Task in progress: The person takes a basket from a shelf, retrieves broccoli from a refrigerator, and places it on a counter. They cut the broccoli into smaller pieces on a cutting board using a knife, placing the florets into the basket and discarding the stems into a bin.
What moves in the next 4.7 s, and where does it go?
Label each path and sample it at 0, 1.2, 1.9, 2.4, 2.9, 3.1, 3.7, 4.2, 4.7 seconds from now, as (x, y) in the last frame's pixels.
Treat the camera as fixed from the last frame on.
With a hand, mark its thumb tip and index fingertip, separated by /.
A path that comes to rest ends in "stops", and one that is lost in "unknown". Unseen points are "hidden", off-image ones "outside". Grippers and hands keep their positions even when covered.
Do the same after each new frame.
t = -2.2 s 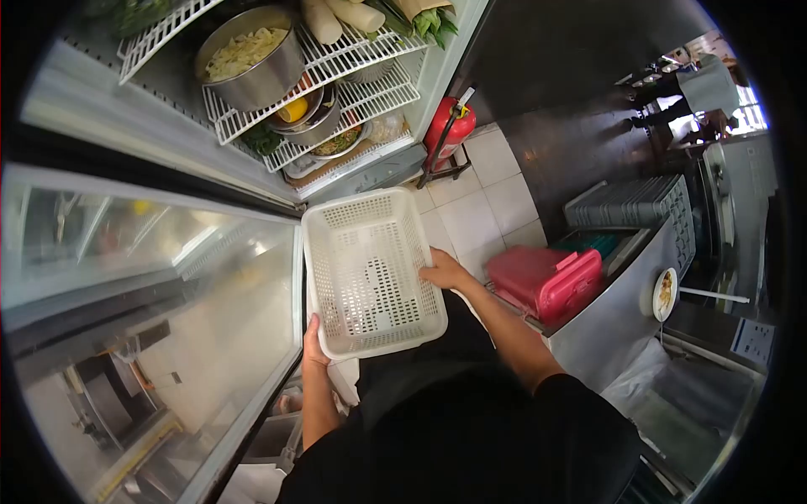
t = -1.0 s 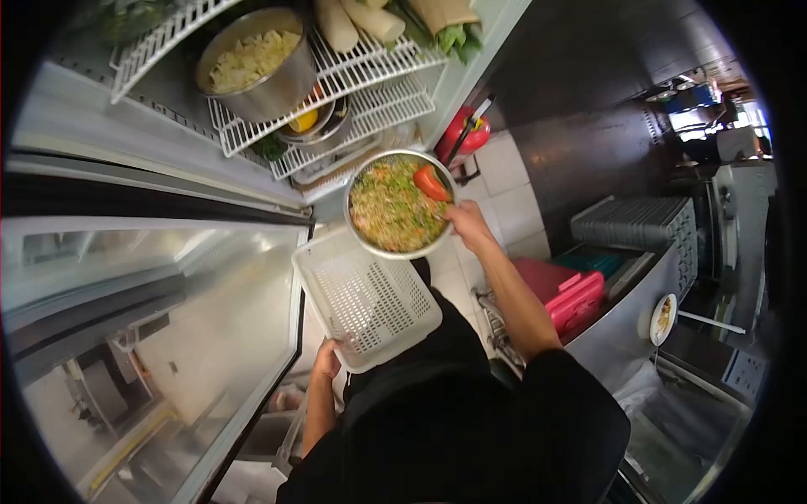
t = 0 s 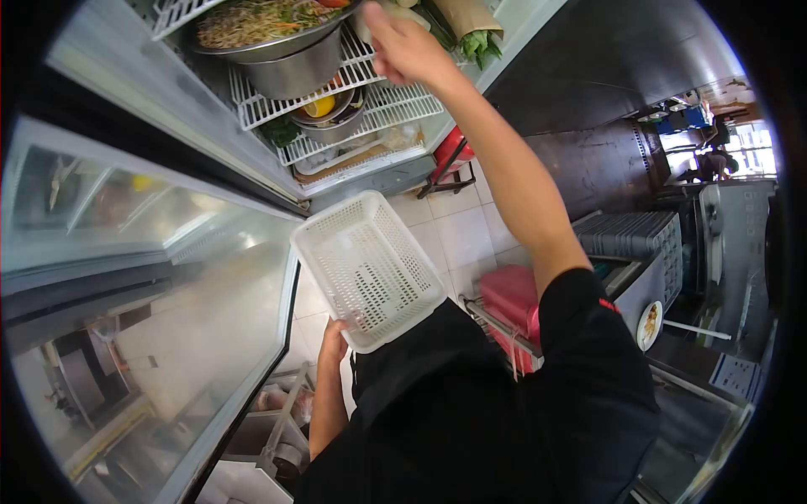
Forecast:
white perforated plastic basket: (368, 271) (368, 226) (367, 230) (375, 227) (370, 230) (370, 229) (372, 230) (372, 230) (377, 225)
clear plastic bag of yellowish food: hidden (363, 140) (360, 156) (360, 156) (356, 149) (355, 147) (351, 139) (362, 135) (410, 189)
plastic bag of beige food: hidden (311, 147) (311, 147) (299, 137) (319, 112) (319, 113) (294, 117) stops
left hand: (347, 325)/(350, 303) (348, 268)/(348, 250) (347, 273)/(348, 256) (349, 265)/(354, 248) (345, 267)/(351, 251) (346, 268)/(351, 250) (349, 268)/(352, 250) (348, 268)/(353, 253) (350, 265)/(355, 246)
right hand: (361, 19)/(373, 51) (373, 102)/(368, 103) (343, 136)/(356, 102) (317, 140)/(320, 129) (341, 114)/(340, 110) (340, 113)/(340, 112) (352, 137)/(353, 110) (371, 104)/(369, 96) (430, 156)/(431, 154)

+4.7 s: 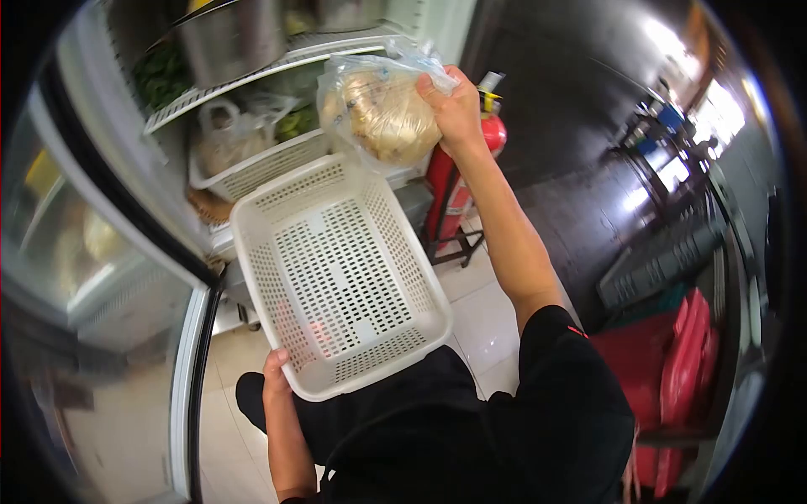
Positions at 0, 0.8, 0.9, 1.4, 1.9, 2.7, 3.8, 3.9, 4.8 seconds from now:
white perforated plastic basket: (338, 275) (368, 286) (368, 283) (375, 290) (379, 302) (330, 306) (356, 287) (361, 292) (353, 295)
clear plastic bag of yellowish food: (382, 113) (613, 236) (695, 282) (747, 361) hidden hidden hidden hidden hidden
plastic bag of beige food: (235, 136) (235, 136) (235, 136) (235, 136) (250, 127) (316, 96) (598, 228) (697, 357) hidden
left hand: (285, 354)/(303, 321) (283, 308)/(318, 287) (283, 304)/(316, 280) (296, 313)/(322, 313) (335, 341)/(358, 306) (292, 363)/(321, 338) (286, 327)/(311, 312) (285, 326)/(316, 307) (282, 342)/(308, 328)
right hand: (417, 75)/(420, 78) (677, 241)/(689, 243) (705, 278)/(721, 267) unknown

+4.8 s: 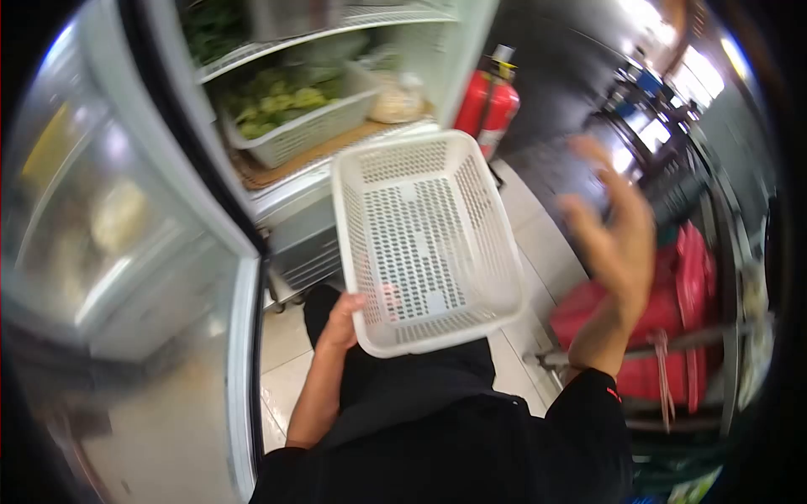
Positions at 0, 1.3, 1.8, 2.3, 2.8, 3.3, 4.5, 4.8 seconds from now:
white perforated plastic basket: (425, 243) (387, 253) (379, 254) (378, 254) (385, 239) (375, 243) (385, 242) (388, 247)
clear plastic bag of greens: (330, 53) (367, 55) (361, 51) (313, 93) stops
left hand: (359, 301)/(377, 285) (362, 337)/(363, 303) (356, 341)/(349, 305) (357, 339)/(353, 306) (365, 325)/(363, 295) (365, 330)/(352, 299) (346, 313)/(337, 287) (348, 320)/(353, 296)
right hand: (579, 191)/(596, 142) (362, 37)/(372, 22) (363, 53)/(373, 29) (329, 80)/(310, 77) (317, 61)/(308, 49) (295, 51)/(296, 36) (351, 77)/(350, 52) (339, 51)/(341, 32)

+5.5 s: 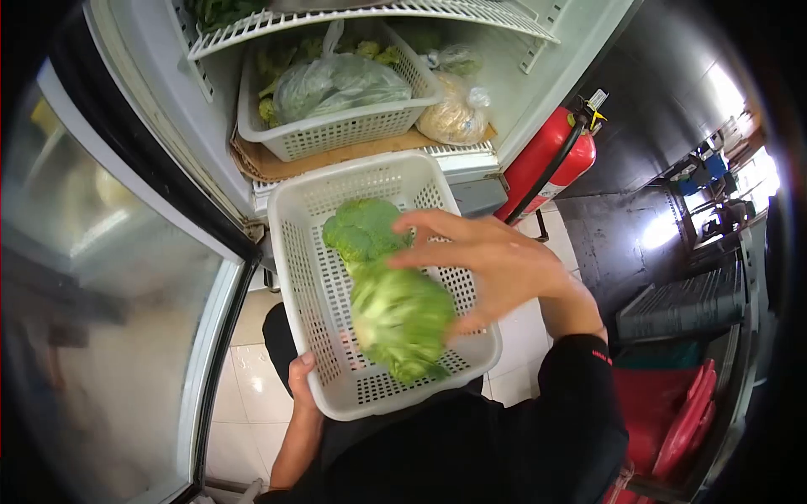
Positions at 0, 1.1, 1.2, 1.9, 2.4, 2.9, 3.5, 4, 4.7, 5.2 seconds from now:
white perforated plastic basket: (359, 287) (378, 287) (380, 287) (371, 287) (382, 287) (397, 323) outside hidden hidden hidden
broccoli head: (363, 231) (373, 237) (372, 237) (359, 248) (364, 240) (374, 260) (171, 467) hidden hidden hidden
broccoli head: (402, 319) (422, 319) (423, 319) (427, 317) (435, 314) (470, 352) outside hidden hidden hidden
broccoli head: hidden (489, 99) (483, 147) (341, 342) (352, 328) (354, 380) outside hidden hidden hidden
broccoli head: hidden hidden hidden hidden (432, 42) (572, 114) (330, 372) hidden hidden hidden
left hand: (310, 357)/(334, 328) (312, 359)/(335, 328) (314, 357)/(335, 326) (317, 377)/(326, 353) (326, 368)/(339, 340) (343, 453)/(353, 396) outside unknown
right hand: (454, 287)/(419, 223) (483, 127)/(529, 77) (489, 189)/(526, 117) (406, 34)/(409, 28) (436, 26)/(447, 15) (606, 144)/(581, 82) unknown

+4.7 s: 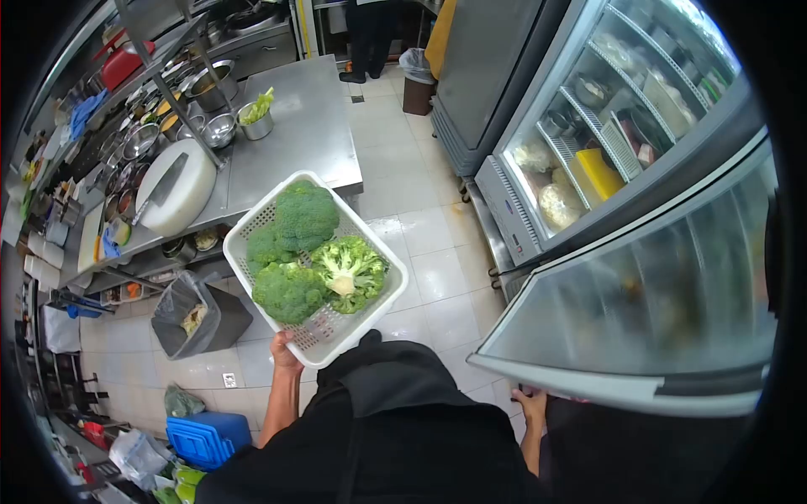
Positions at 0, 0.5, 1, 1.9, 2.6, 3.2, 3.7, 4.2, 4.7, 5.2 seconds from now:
white perforated plastic basket: (315, 267) (314, 287) (193, 363) (115, 403) (77, 337) (66, 272) (70, 253) stops
broccoli head: (267, 247) (264, 279) (166, 375) (105, 420) (68, 336) (63, 263) (68, 240) stops
broccoli head: (348, 273) (346, 287) (199, 351) (110, 384) (80, 333) (73, 271) (73, 255) (63, 255) (66, 207) (85, 202)
broccoli head: (289, 291) (297, 312) (203, 381) (124, 417) (84, 351) (68, 282) (71, 257) (66, 255) (60, 215) (78, 214)
broccoli head: (306, 215) (299, 237) (167, 330) (103, 395) (67, 316) (61, 230) (79, 226) stops
glass refrigerator door: (643, 302) (594, 294) stops
left hand: (291, 336)/(301, 310) (298, 359)/(308, 332) (210, 416)/(210, 394) (116, 420)/(122, 414) (74, 361)/(78, 352) (59, 296)/(65, 290) (60, 271)/(63, 267) (59, 260)/(58, 247) (53, 222)/(54, 211) (67, 218)/(65, 209)
right hand: (511, 392)/(533, 376) (578, 318)/(581, 317) (280, 310)/(281, 303) (129, 331)/(130, 327) (67, 326)/(58, 305) (56, 241)/(56, 222) (73, 236)/(70, 221) (64, 260)/(60, 242) (64, 215)/(70, 195) (81, 209)/(86, 195)

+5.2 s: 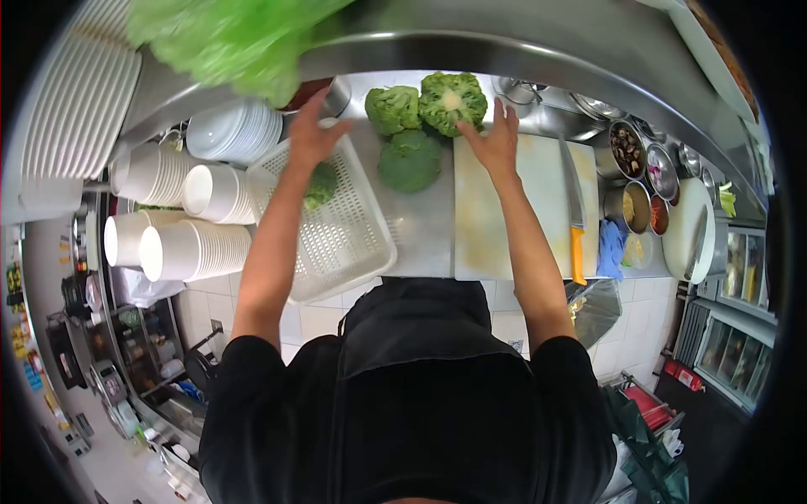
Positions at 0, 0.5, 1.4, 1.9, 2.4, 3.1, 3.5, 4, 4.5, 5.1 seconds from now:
broccoli head: (319, 184) (309, 178) (516, 153) (491, 163) (493, 165) (493, 165) (493, 165) (493, 165) hidden hidden
left hand: (355, 127)/(328, 94) (310, 194)/(296, 157) (504, 167)/(531, 142) (483, 191)/(477, 167) (500, 263)/(505, 242) (411, 313)/(416, 302) (431, 316)/(430, 306) (495, 348)/(490, 345) (553, 355)/(547, 354) (642, 335)/(638, 333)
right hand: (458, 127)/(494, 101) (425, 257)/(436, 233) (500, 360)/(514, 347) (510, 357)/(518, 347) (498, 358)/(506, 348) (451, 384)/(441, 386) (473, 392)/(474, 391) (509, 421)/(510, 419) (591, 414)/(591, 412) (640, 388)/(638, 387)

